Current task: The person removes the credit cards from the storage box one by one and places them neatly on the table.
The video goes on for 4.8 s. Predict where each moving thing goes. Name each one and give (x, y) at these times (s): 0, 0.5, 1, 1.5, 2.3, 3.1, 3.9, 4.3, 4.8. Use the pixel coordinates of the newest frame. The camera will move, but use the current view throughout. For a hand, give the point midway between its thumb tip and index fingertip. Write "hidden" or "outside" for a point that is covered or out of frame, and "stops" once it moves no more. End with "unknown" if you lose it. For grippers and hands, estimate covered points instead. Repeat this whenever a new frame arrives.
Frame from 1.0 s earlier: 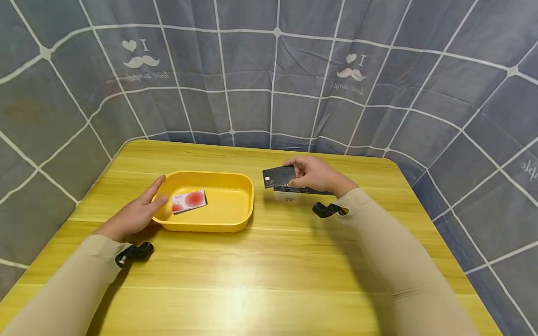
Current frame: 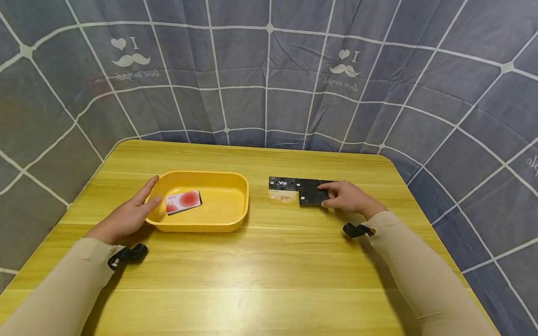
right hand: (317, 196) (315, 198) (314, 199) (314, 200) (314, 202) (313, 201) (314, 199) (311, 192) (302, 185)

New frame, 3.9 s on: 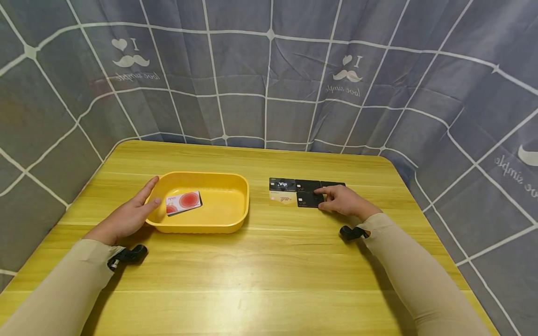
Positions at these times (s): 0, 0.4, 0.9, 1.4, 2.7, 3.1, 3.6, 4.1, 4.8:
right hand: (314, 199) (311, 193) (302, 185) (293, 180) (234, 176) (214, 181) (191, 186) (179, 196) (185, 204)

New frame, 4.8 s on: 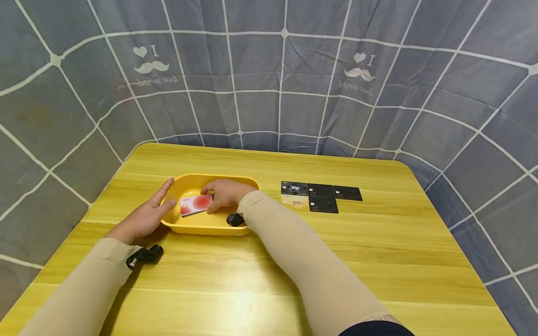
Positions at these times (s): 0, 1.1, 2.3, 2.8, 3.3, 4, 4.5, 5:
white card with red circles: (197, 204) (196, 200) (197, 199) (196, 196) (194, 193) (231, 170) (286, 167) (323, 176)
right hand: (201, 204) (201, 198) (201, 197) (200, 195) (198, 190) (237, 169) (290, 167) (327, 177)

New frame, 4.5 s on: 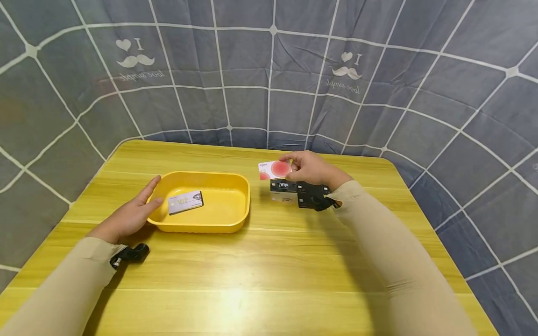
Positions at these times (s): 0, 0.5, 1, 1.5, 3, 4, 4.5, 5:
white card with red circles: (275, 170) (313, 178) (336, 188) (344, 197) (340, 201) stops
right hand: (279, 170) (317, 180) (341, 190) (348, 198) (345, 203) stops

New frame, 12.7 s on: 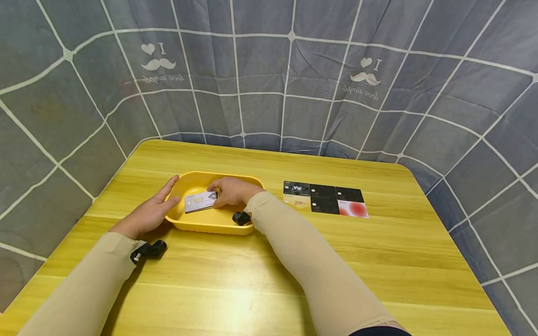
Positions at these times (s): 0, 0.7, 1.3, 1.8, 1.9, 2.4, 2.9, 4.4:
pale lilac VIP card: (201, 200) (201, 195) (210, 185) (242, 173) (252, 173) (285, 185) (298, 203) (298, 217)
right hand: (207, 199) (206, 194) (218, 182) (250, 172) (259, 171) (292, 184) (305, 203) (303, 221)

